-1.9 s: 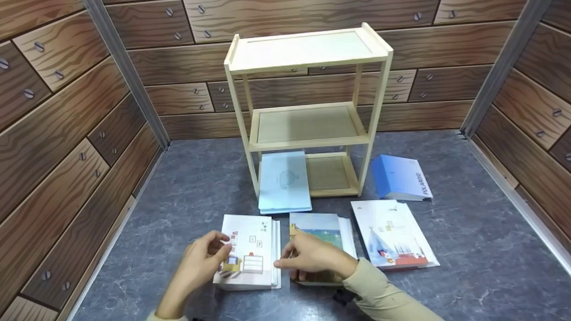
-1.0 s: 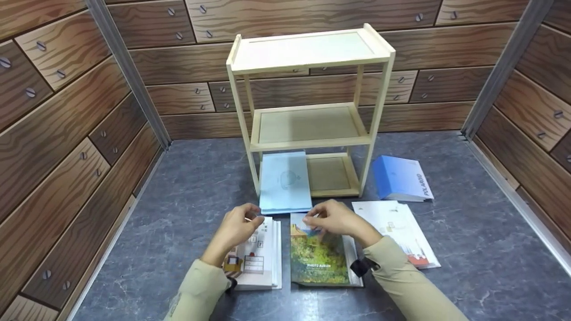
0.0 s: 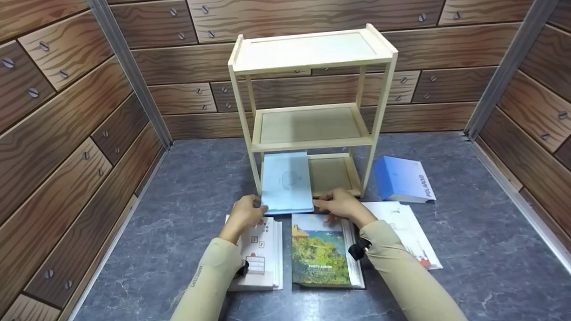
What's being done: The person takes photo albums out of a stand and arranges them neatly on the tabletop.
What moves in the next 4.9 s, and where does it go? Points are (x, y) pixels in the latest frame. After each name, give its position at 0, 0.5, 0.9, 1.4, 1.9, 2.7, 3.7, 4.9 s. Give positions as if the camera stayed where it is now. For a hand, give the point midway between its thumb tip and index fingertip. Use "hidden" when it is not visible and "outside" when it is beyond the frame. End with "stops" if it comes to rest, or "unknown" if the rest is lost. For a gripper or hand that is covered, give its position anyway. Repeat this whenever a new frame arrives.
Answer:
light blue photo album: (287, 182) (287, 182) (287, 182) (288, 182) (288, 181) (289, 179) (290, 180) (293, 192)

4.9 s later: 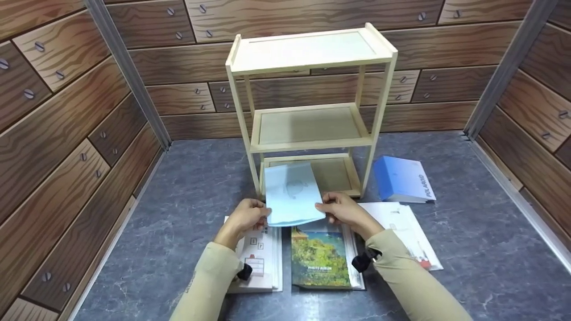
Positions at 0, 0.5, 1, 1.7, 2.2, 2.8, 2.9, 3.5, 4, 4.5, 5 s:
light blue photo album: (293, 193) (293, 196) (290, 201) (288, 207) (284, 209) (270, 210) (268, 210) (249, 207) (234, 208) (224, 212) (215, 216)
left hand: (280, 213) (279, 217) (277, 225) (272, 232) (267, 237) (253, 239) (252, 238) (231, 233) (216, 233) (205, 236) (196, 240)
right hand: (325, 208) (327, 215) (326, 224) (326, 236) (322, 241) (316, 239) (316, 239) (322, 237) (325, 236) (329, 233) (334, 231)

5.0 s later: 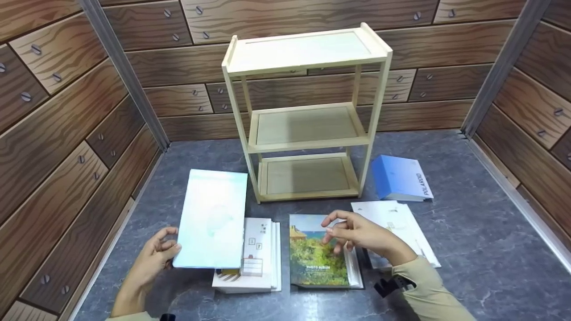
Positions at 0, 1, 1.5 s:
light blue photo album: (213, 217) (215, 187) (222, 186)
left hand: (195, 241) (203, 205) (208, 202)

